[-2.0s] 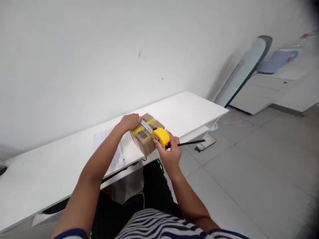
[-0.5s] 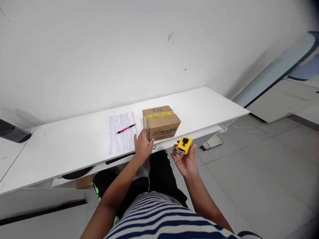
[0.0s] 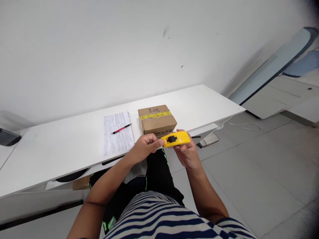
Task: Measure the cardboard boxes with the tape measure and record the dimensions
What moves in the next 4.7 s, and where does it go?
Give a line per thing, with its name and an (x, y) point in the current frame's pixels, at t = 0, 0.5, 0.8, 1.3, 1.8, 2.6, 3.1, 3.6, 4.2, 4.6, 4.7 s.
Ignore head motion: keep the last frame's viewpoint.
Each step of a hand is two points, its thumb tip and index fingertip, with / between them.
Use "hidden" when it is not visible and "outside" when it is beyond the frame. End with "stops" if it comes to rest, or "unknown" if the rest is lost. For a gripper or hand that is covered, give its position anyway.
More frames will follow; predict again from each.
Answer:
yellow tape measure: (176, 139) (184, 108) (179, 107) (147, 157) (95, 190) (132, 166) (136, 163) (134, 162) (133, 169) stops
red and black pen: (121, 129) (121, 129) (121, 129) (121, 129) (121, 129) (133, 125) (138, 137) stops
left hand: (164, 141)/(155, 147) (139, 115)/(136, 122) (144, 116)/(139, 124) (119, 167)/(121, 179) (95, 180)/(104, 179) (133, 166)/(131, 149) (138, 162)/(135, 147) (137, 161)/(136, 146) (138, 156)/(136, 146) (139, 153)/(137, 147) (139, 153)/(137, 147)
right hand: (182, 145)/(175, 131) (187, 106)/(187, 103) (182, 105)/(181, 101) (148, 165)/(146, 146) (103, 195)/(91, 194) (130, 124)/(131, 121) (130, 137)/(139, 141) stops

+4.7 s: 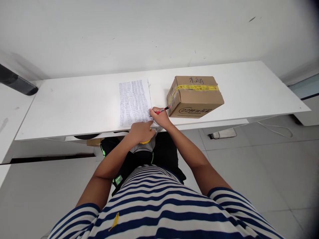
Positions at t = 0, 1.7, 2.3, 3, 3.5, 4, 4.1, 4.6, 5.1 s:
yellow tape measure: (145, 141) (144, 141) (137, 133) (207, 128) (197, 134) (222, 109) (254, 90) (228, 79) (229, 78)
red and black pen: (161, 111) (167, 114) (154, 122) stops
left hand: (155, 129)/(151, 122) (153, 130)/(151, 122) (145, 124)/(149, 118) (214, 108)/(198, 110) (199, 118)/(182, 122) (173, 105)/(159, 105) (169, 92)/(156, 95) (181, 83)/(167, 82) (181, 81)/(170, 85)
right hand: (149, 110)/(157, 116) (150, 109)/(155, 116) (152, 110)/(150, 100) unknown

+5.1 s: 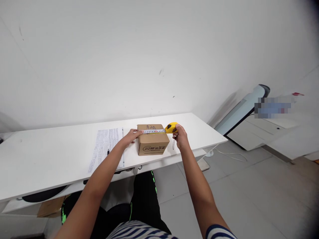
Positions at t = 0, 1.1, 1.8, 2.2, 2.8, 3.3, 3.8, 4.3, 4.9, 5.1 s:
yellow tape measure: (171, 127) (160, 150) (158, 147) (158, 149) (159, 149) (158, 149) (158, 150) (160, 153) (164, 177) (161, 179)
left hand: (143, 130)/(139, 132) (156, 121)/(154, 124) (157, 125)/(154, 127) (156, 122)/(156, 125) (156, 122)/(156, 125) (157, 123)/(156, 126) (158, 121)/(156, 125) (162, 120)/(157, 127) (168, 163)/(159, 163) (164, 152)/(163, 141)
right hand: (176, 125)/(174, 125) (154, 153)/(164, 157) (151, 150)/(163, 153) (152, 153)/(162, 152) (152, 153)/(162, 150) (152, 154)/(160, 152) (151, 155)/(160, 154) (153, 154)/(163, 151) (156, 177)/(163, 170) (155, 180)/(160, 175)

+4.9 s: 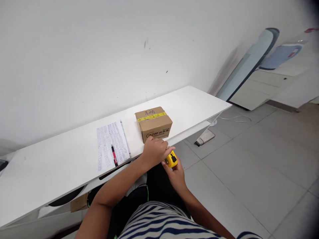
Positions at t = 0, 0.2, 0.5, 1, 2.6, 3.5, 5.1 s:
cardboard box with yellow tape: (154, 123) (153, 123) (139, 124) (142, 131) stops
yellow tape measure: (171, 159) (168, 162) (169, 164) (180, 132) (159, 145) (158, 113) (129, 178)
left hand: (172, 146)/(163, 148) (166, 136)/(162, 125) (141, 136)/(130, 122) (139, 143)/(124, 133) (146, 148)/(136, 155) (130, 123)/(128, 123) unknown
right hand: (162, 162)/(169, 153) (162, 165)/(167, 158) (163, 167)/(167, 161) (175, 136)/(183, 129) (166, 148)/(158, 137) (160, 116)/(156, 110) (130, 183)/(128, 168)

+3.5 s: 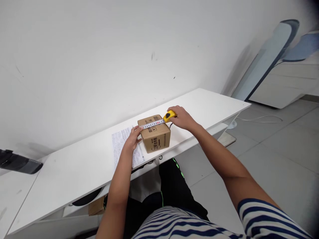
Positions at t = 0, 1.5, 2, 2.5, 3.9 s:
yellow tape measure: (169, 116) (145, 178) (150, 161) (149, 144) (144, 140)
red and black pen: (128, 160) (128, 160) (128, 160) (128, 160) (146, 151)
right hand: (171, 118)/(167, 113) (146, 183)/(143, 169) (149, 163)/(152, 154) (148, 143)/(152, 139) (139, 151)/(147, 155)

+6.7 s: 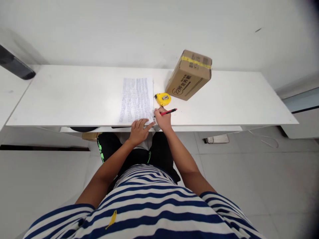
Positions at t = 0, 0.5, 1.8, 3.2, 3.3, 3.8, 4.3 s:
yellow tape measure: (163, 99) (163, 99) (164, 108) (225, 66) (245, 63) (222, 82) (244, 109)
red and black pen: (167, 112) (166, 114) hidden (141, 109) stops
left hand: (147, 129)/(154, 123) (145, 130)/(152, 122) (156, 98)/(154, 88) (186, 64)/(174, 64) (168, 64)/(161, 60) (176, 78)/(162, 87) (175, 40)/(164, 51)
right hand: (155, 109)/(160, 117) (154, 106)/(154, 111) (161, 116)/(169, 107) (211, 75)/(234, 43) (227, 74)/(249, 46) (212, 88)/(220, 73) (225, 110)/(268, 94)

